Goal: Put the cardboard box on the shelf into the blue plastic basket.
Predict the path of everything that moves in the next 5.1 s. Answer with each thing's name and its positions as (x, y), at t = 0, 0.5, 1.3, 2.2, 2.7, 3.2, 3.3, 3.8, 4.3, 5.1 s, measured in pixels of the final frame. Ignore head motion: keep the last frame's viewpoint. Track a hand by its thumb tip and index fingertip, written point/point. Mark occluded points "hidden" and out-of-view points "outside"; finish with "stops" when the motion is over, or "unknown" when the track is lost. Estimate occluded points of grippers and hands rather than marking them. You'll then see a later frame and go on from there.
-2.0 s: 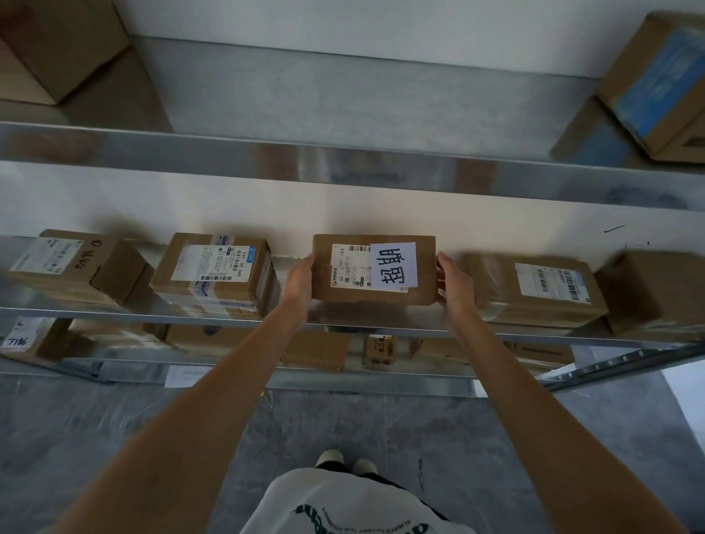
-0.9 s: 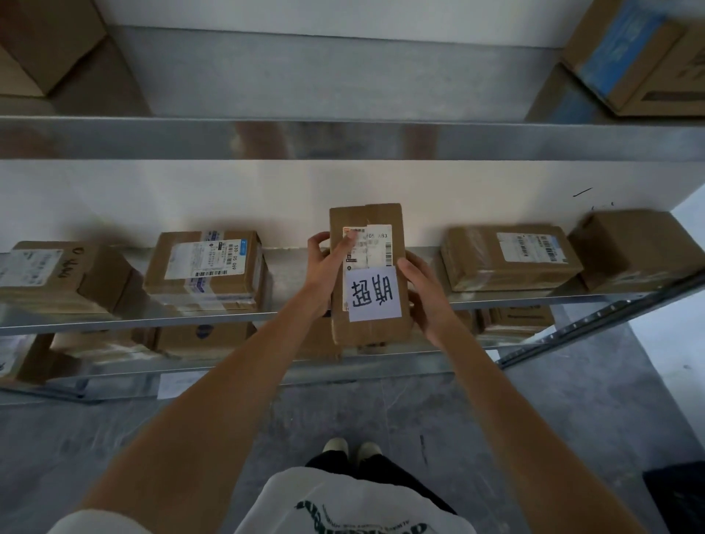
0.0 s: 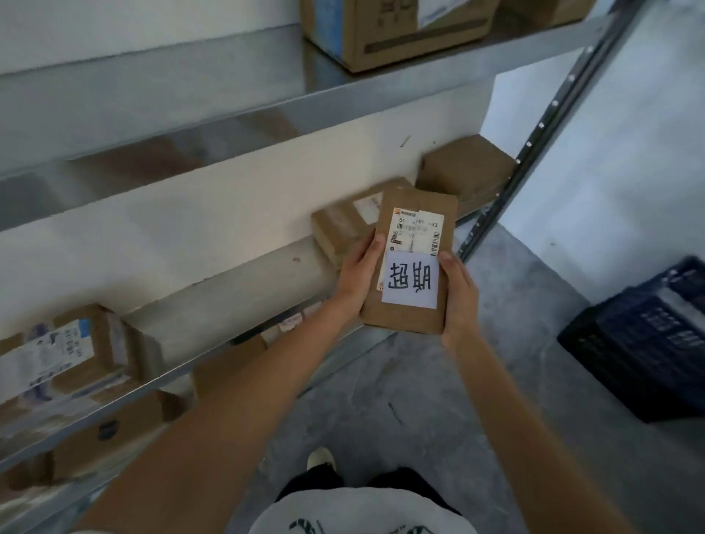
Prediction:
flat cardboard box with pale blue handwritten note: (410, 261) (601, 305) outside outside outside (699, 301) (697, 302) outside hidden hidden
left hand: (383, 236)/(389, 234) (570, 273)/(568, 276) outside outside outside (677, 282)/(664, 283) (675, 281)/(663, 284) outside outside (634, 300)/(609, 292)
right hand: (437, 257)/(432, 254) (639, 314)/(612, 309) outside outside outside outside outside outside outside (631, 270)/(587, 247)

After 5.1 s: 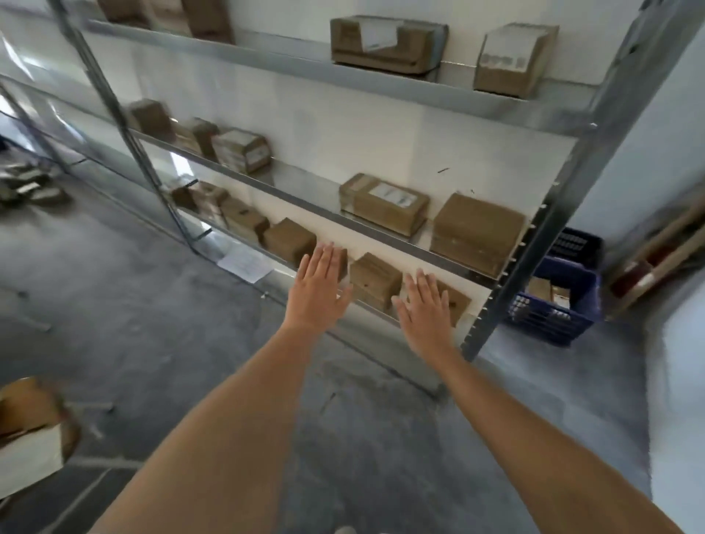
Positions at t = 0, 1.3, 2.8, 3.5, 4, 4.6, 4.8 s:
taped cardboard box with white shipping label: (383, 203) (379, 199) (347, 192) stops
chunky cardboard box with white handwritten note: (477, 232) (477, 232) (477, 232) (449, 224) (446, 225) (437, 220) (431, 221)
left hand: (351, 281)/(334, 245) (354, 172)/(357, 187) (415, 167)/(420, 170) (410, 194)/(421, 204) (406, 184)/(411, 197) (428, 157)/(431, 169) (416, 161)/(431, 184)
right hand: (397, 296)/(408, 272) (421, 198)/(412, 205) (508, 209)/(525, 218) (484, 209)/(487, 219) (496, 201)/(479, 213) (457, 218)/(432, 236) (447, 220)/(428, 228)

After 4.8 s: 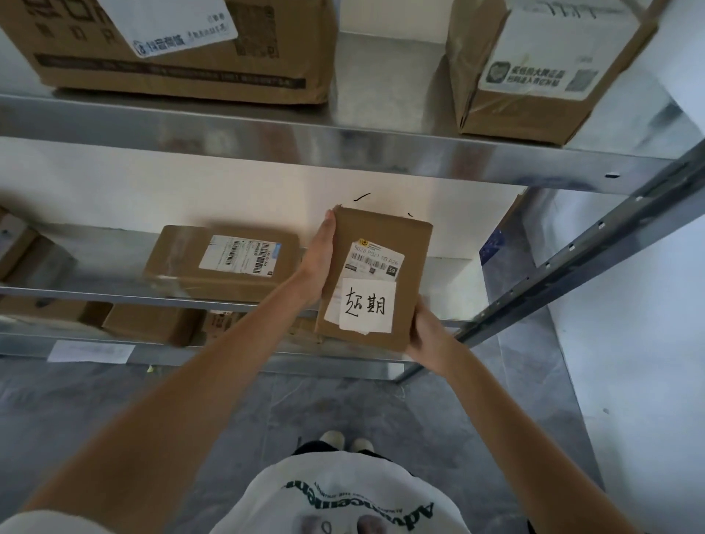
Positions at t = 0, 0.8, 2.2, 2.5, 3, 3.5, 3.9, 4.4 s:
chunky cardboard box with white handwritten note: (374, 280) (381, 296) outside outside outside outside outside outside
left hand: (331, 215)/(364, 240) (336, 241)/(375, 269) outside outside outside outside outside outside
right hand: (406, 288)/(378, 300) (434, 288)/(400, 288) outside outside outside outside outside outside

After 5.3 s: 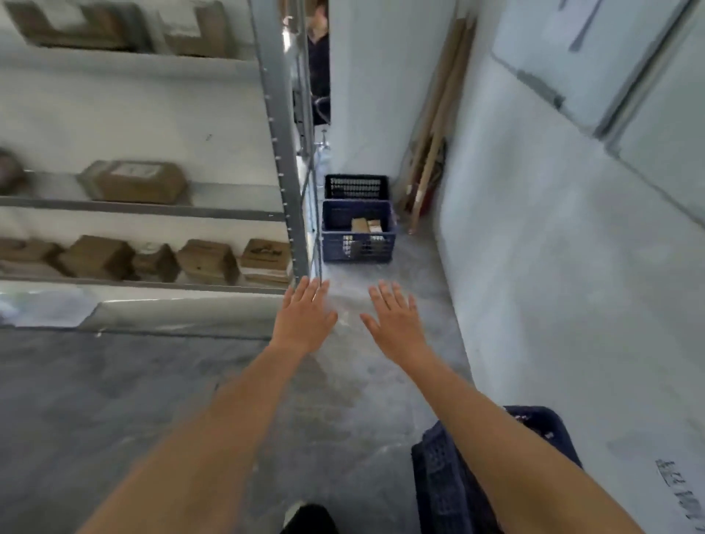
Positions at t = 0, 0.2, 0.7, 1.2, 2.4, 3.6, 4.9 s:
left hand: (335, 306)/(324, 276) (227, 300)/(212, 271) (4, 320)/outside outside outside outside outside
right hand: (363, 312)/(373, 284) (266, 303)/(271, 273) (61, 303)/(66, 276) outside outside outside outside

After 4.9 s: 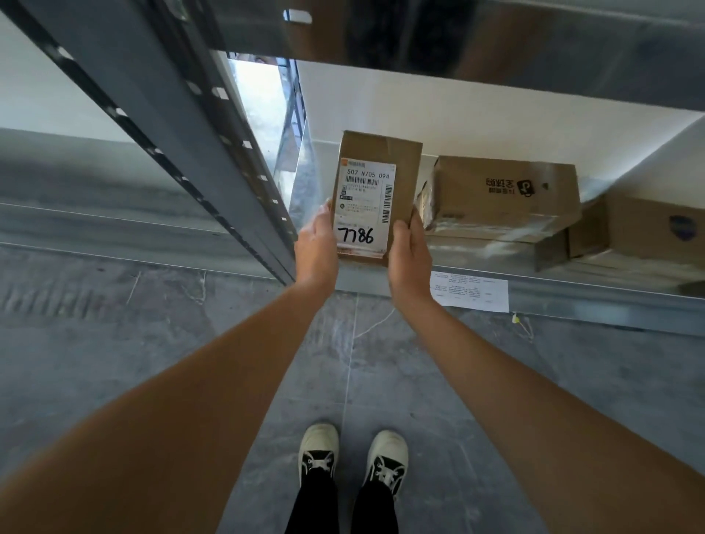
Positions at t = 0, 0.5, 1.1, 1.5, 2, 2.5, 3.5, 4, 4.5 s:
small cardboard box marked 7786: (374, 197) (364, 213) stops
cardboard box with black logo, marked 270585: (501, 198) (501, 198) (503, 200) (518, 247) (527, 263) (523, 245) (480, 206) stops
left hand: (321, 207)/(342, 205) (393, 168)/(380, 141) (444, 198)/(437, 208) (439, 215)/(447, 227) (441, 238)/(450, 245) (449, 233)/(467, 244) (599, 184)/(563, 160) (680, 215)/(619, 205) (649, 227)/(603, 229)
right hand: (401, 225)/(403, 205) (486, 198)/(490, 193) (576, 192)/(567, 203) (626, 215)/(597, 227) (644, 238)/(603, 257) (605, 231)/(598, 244) (647, 194)/(628, 209) outside outside

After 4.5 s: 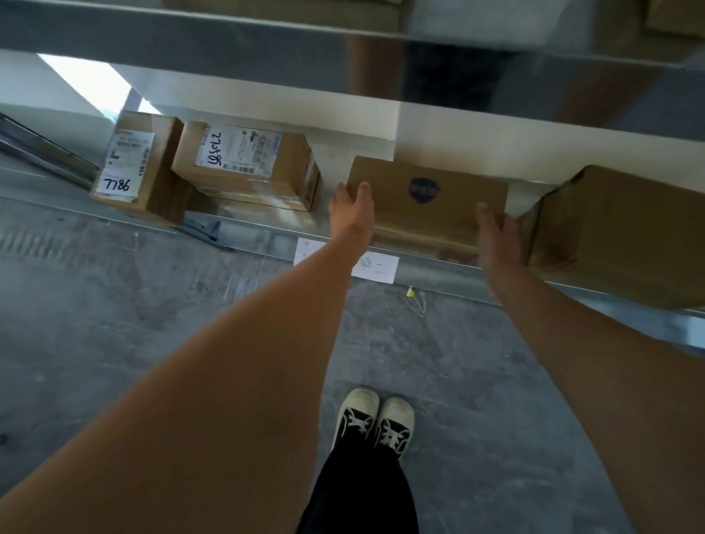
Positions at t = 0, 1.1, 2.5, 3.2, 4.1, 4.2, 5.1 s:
long cardboard box with blue shield logo: (427, 204) (437, 237) (401, 278) (623, 415) hidden hidden hidden
left hand: (365, 185)/(353, 189) (349, 212)/(359, 212) (365, 242)/(375, 227) (618, 341)/(621, 394) unknown
right hand: (479, 201)/(489, 211) (544, 225)/(521, 243) (446, 271)/(417, 261) outside/(693, 448) unknown

